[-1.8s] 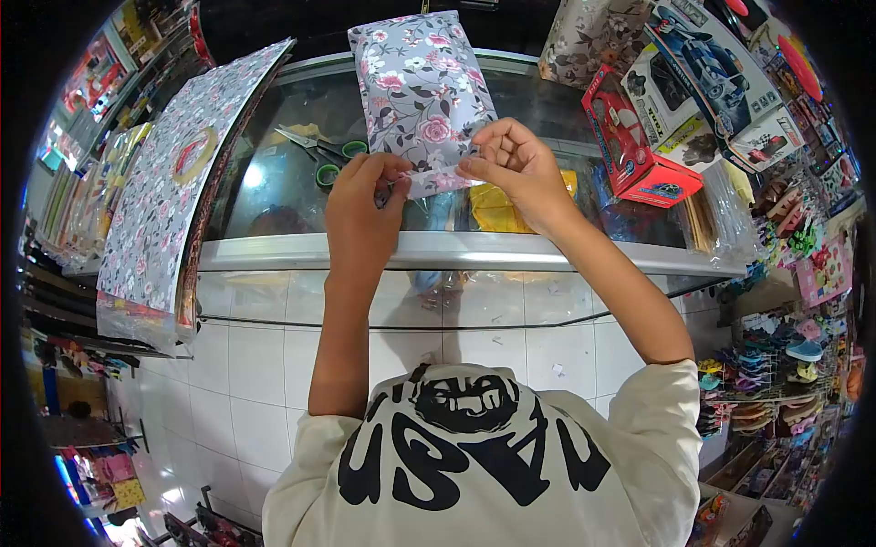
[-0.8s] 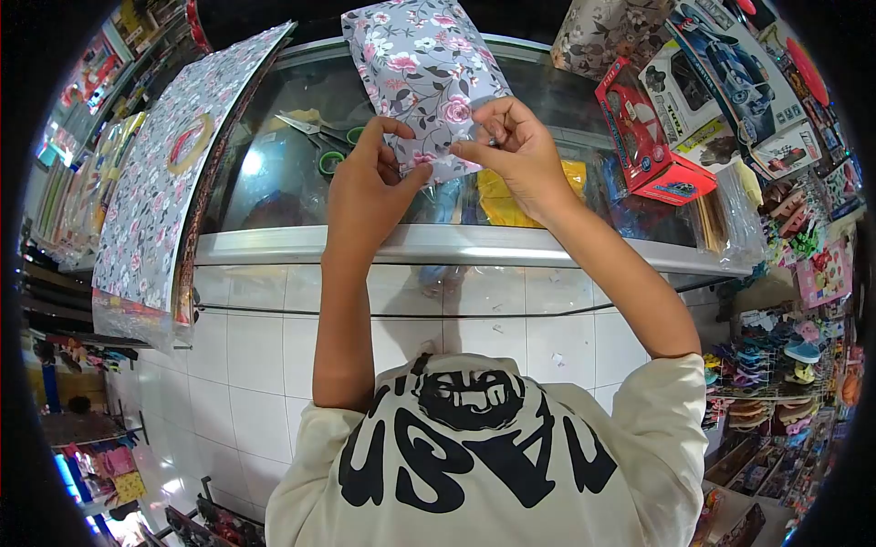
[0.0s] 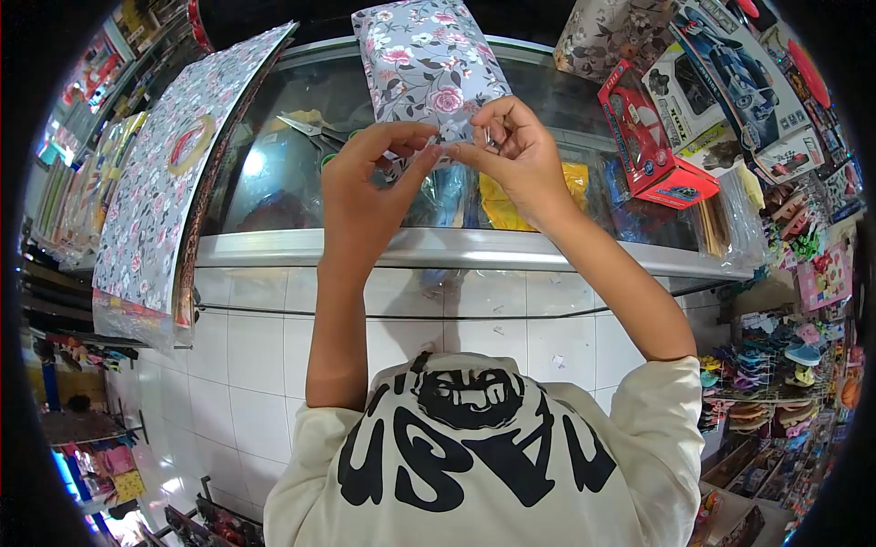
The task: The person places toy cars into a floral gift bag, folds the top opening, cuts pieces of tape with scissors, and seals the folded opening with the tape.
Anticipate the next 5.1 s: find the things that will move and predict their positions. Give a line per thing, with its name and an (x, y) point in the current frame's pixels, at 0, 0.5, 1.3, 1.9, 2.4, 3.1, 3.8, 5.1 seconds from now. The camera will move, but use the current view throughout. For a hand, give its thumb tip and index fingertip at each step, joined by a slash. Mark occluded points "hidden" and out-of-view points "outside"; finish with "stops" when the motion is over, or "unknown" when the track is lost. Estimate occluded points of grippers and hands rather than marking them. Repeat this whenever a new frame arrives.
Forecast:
grey gift bag with pink flowers: (430, 77) (430, 76) (451, 74) (450, 73) (448, 77) (445, 81) stops
left hand: (434, 154)/(429, 132) (413, 150)/(407, 123) (424, 141)/(412, 107) (434, 142)/(426, 130) (425, 150)/(417, 141) (420, 153)/(415, 143) (419, 153)/(409, 129) (431, 160)/(396, 114)
right hand: (450, 157)/(472, 122) (463, 152)/(478, 129) (529, 132)/(523, 118) (526, 125)/(520, 117) (515, 131)/(510, 125) (512, 131)/(512, 125) (504, 138)/(497, 125) (488, 145)/(498, 118)

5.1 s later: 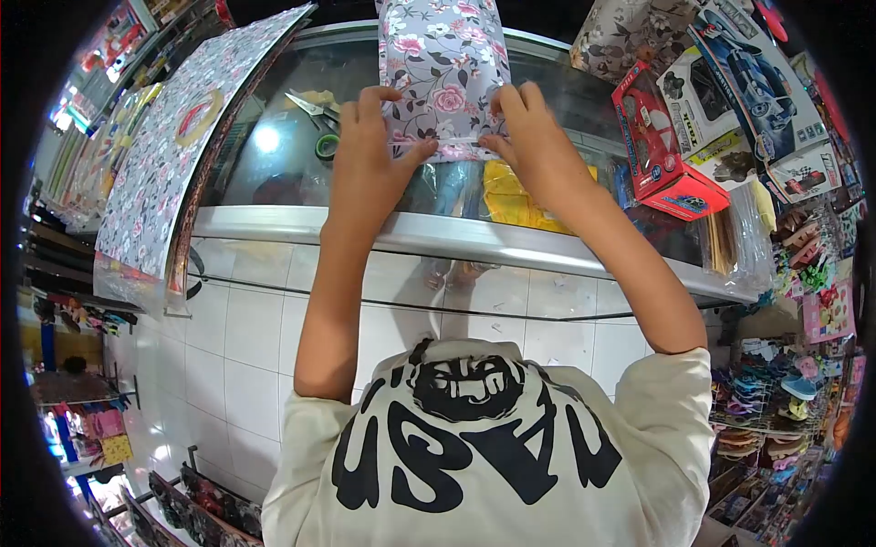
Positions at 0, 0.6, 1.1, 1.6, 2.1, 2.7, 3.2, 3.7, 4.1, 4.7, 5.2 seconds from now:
grey gift bag with pink flowers: (443, 71) (443, 60) (441, 58) (443, 58) (446, 63) (457, 17) outside outside outside (595, 17) outside
left hand: (428, 146)/(394, 98) (418, 177)/(435, 151) (405, 180)/(414, 142) (436, 176)/(443, 136) (372, 153)/(362, 118) (470, 178)/(461, 107) (334, 151)/(338, 115) (482, 17)/outside (476, 10)/outside (617, 9)/outside outside
right hand: (487, 135)/(500, 109) (488, 177)/(466, 147) (504, 171)/(491, 142) (503, 167)/(490, 140) (528, 138)/(543, 115) (549, 26)/(586, 22) unknown

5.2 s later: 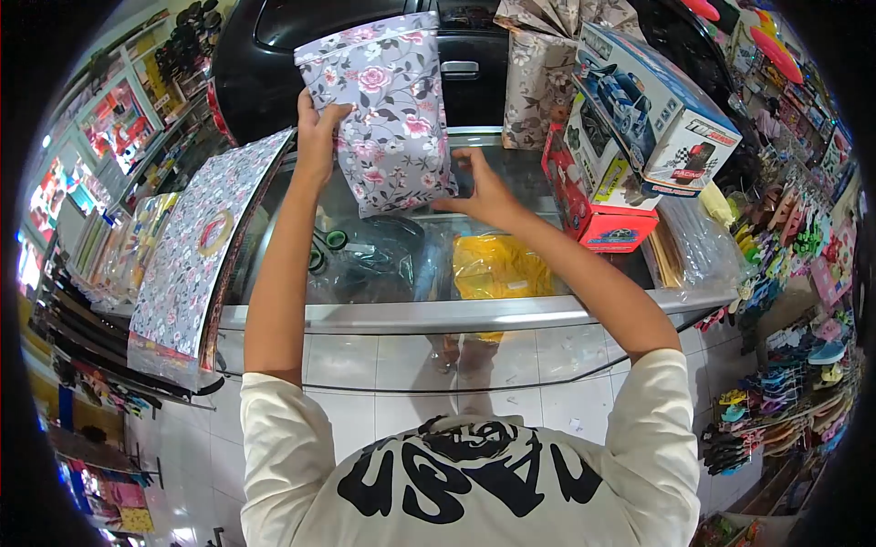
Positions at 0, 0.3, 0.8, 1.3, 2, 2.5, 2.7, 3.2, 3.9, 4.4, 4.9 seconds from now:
grey gift bag with pink flowers: (383, 118) (397, 117) (379, 112) (365, 112) (362, 114) (367, 116) (372, 115) (394, 119) (396, 120) (396, 127) (386, 151)
left hand: (348, 107)/(331, 83) (409, 87)/(404, 54) (423, 161)/(429, 155) (422, 138)/(421, 139) (429, 130)/(429, 127) (433, 146)/(436, 142) (439, 145)/(447, 136) (345, 174)/(348, 162) (356, 182)/(350, 171) (377, 179)/(346, 152) (365, 229)/(355, 177)
right hand: (434, 206)/(455, 156) (429, 207)/(454, 155) (438, 211)/(452, 192) (443, 193)/(453, 186) (445, 171)/(458, 169) (439, 182)/(449, 175) (441, 183)/(451, 179) (449, 194)/(456, 185) (450, 203)/(454, 185) (444, 191)/(451, 160) (404, 206)/(418, 175)

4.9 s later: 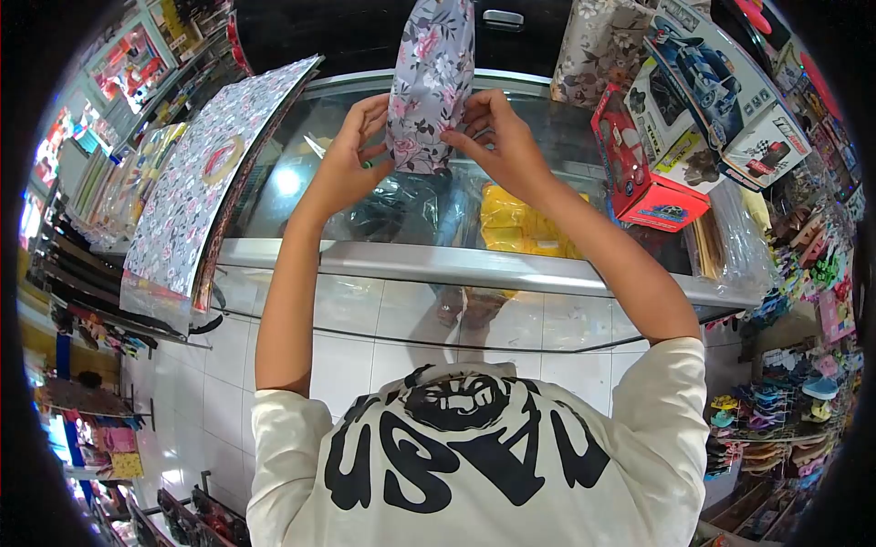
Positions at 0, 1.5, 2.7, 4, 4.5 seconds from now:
left hand: (397, 159)/(393, 99) (410, 164)/(397, 101) (411, 167)/(401, 102) (423, 158)/(394, 107) (423, 165)/(399, 112)
right hand: (447, 138)/(466, 107) (447, 140)/(470, 108) (449, 138)/(474, 108) (459, 152)/(471, 96) (462, 132)/(475, 97)

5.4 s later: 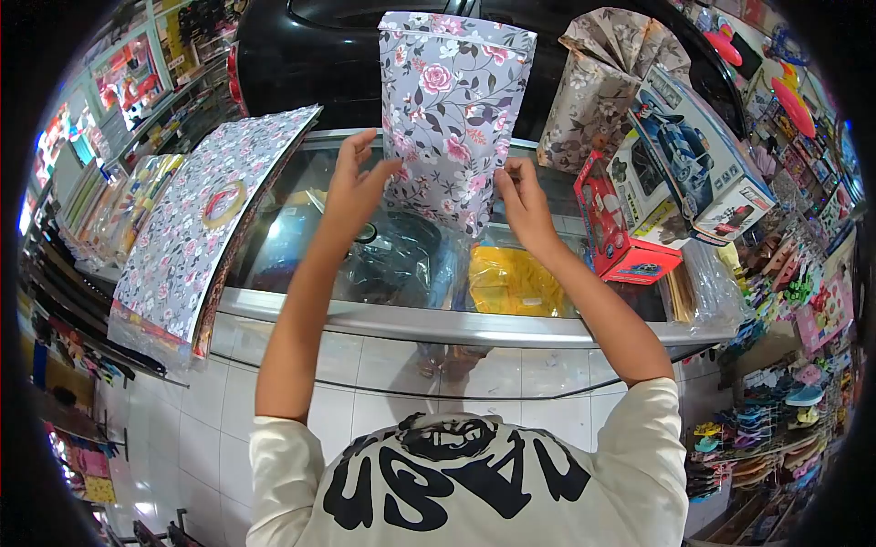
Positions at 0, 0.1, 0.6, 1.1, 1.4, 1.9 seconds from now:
grey gift bag with pink flowers: (449, 120) (449, 122) (453, 120) (499, 91) (510, 101) (537, 107)
left hand: (392, 160)/(375, 130) (399, 148)/(395, 130) (412, 169)/(408, 139) (468, 123)/(460, 98) (479, 128)/(471, 107) (506, 136)/(496, 112)
right hand: (496, 175)/(504, 177) (499, 176)/(509, 174) (478, 192)/(492, 170) (512, 143)/(528, 127) (526, 147)/(542, 135) (543, 155)/(568, 145)

